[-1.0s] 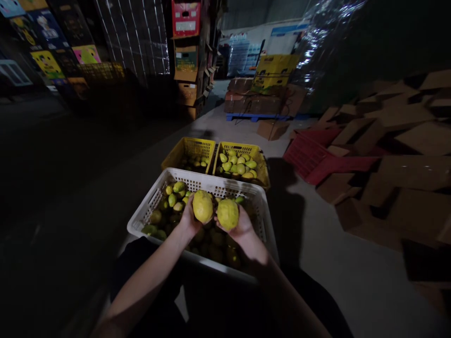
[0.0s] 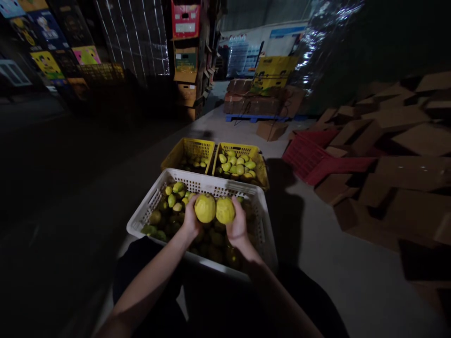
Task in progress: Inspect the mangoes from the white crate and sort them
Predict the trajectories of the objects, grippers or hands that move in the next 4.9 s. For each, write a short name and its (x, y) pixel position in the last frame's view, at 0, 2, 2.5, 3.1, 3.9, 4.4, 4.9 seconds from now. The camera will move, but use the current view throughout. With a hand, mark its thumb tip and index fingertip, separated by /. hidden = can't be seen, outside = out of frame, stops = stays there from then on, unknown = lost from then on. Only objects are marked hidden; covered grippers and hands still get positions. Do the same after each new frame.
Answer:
large yellow mango: (205, 208) (204, 202) (204, 201) (211, 210) (233, 210) (230, 213) (228, 215)
round yellow mango: hidden (224, 210) (225, 208) (212, 204) (199, 199) (200, 203) (199, 206)
left hand: (198, 193)/(203, 195) (199, 191)/(207, 185) (198, 192)/(206, 187) (204, 193)/(215, 189) (194, 188)/(203, 181) (196, 191)/(202, 189) (196, 191)/(201, 192)

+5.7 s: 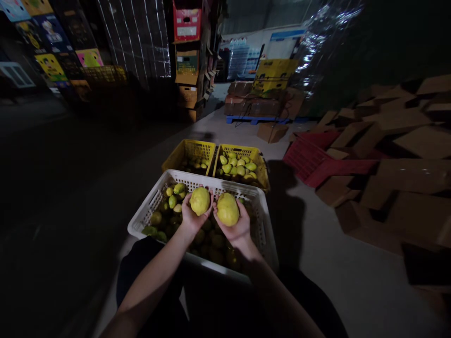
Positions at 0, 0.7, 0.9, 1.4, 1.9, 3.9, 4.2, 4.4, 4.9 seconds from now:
large yellow mango: (228, 209) (227, 211) (227, 210) (223, 207) (226, 209) (227, 238) (238, 167) hidden hidden
left hand: (194, 192)/(201, 186) (194, 193)/(201, 188) (194, 193)/(200, 189) (192, 191)/(200, 188) (194, 193)/(204, 189) (185, 246)/(183, 240) unknown
right hand: (233, 200)/(226, 195) (232, 199)/(226, 194) (232, 199)/(226, 195) (228, 200)/(224, 198) (231, 196)/(224, 196) (236, 213)/(232, 217) (245, 185)/(240, 188) (229, 218)/(229, 219) (220, 242)/(218, 244)

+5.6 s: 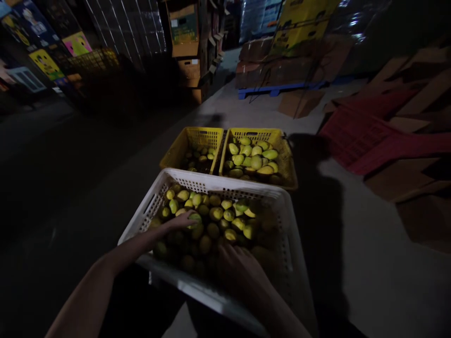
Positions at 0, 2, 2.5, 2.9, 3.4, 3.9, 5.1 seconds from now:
green mango: (195, 222) (197, 217) (200, 231) (198, 235) (191, 242) (191, 242) (195, 236)
large yellow-green mango: hidden (252, 230) (257, 249) (246, 248) (233, 246) (229, 254) (224, 240)
left hand: (197, 212)/(198, 213) (190, 223)/(193, 219) (195, 240)/(201, 226) (200, 246)/(203, 218) (198, 266)/(187, 224) (196, 266)/(185, 226) (191, 225)/(196, 227)
right hand: (227, 263)/(216, 252) (238, 239)/(243, 226) (251, 252)/(249, 229) unknown

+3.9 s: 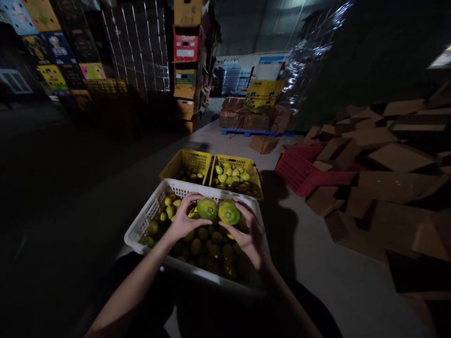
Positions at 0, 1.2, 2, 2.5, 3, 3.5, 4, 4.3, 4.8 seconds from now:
green mango: (207, 209) (202, 217) (205, 219) (211, 216) (218, 206) (203, 205) (184, 204) (194, 196) (208, 199)
large yellow-green mango: (229, 212) (221, 219) (230, 222) (247, 227) (256, 223) (245, 220) (233, 217) (228, 211) (237, 210)
left hand: (210, 222)/(203, 200) (200, 209)/(202, 212) (204, 208)/(214, 215) (210, 210)/(217, 214) (219, 198)/(227, 199) (204, 196)/(209, 196) (181, 193)/(188, 193) (189, 191)/(199, 188) (200, 192)/(215, 191)
right hand: (225, 222)/(235, 204) (221, 209)/(216, 210) (232, 206)/(225, 210) (252, 215)/(245, 217) (260, 211)/(251, 213) (248, 212)/(248, 213) (238, 207)/(231, 207) (233, 204)/(226, 202) (242, 201)/(237, 200)

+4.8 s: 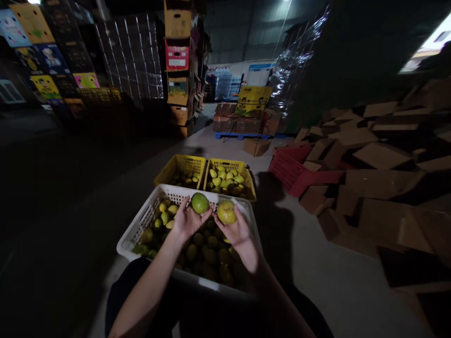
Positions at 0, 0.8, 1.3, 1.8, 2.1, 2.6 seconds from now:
green mango: (199, 203) (193, 222) (196, 226) (194, 206) (193, 205) (197, 211)
large yellow-green mango: (227, 212) (231, 224) (228, 233) (226, 213) (226, 213) (220, 217)
left hand: (191, 196)/(206, 195) (195, 204)/(195, 210) (201, 208)/(202, 218) (189, 203)/(196, 197) (188, 197)/(199, 194) (195, 201)/(196, 195)
right hand: (231, 203)/(227, 203) (235, 207)/(225, 214) (230, 215)/(218, 225) (232, 205)/(226, 203) (232, 204)/(226, 203) (220, 220)/(228, 202)

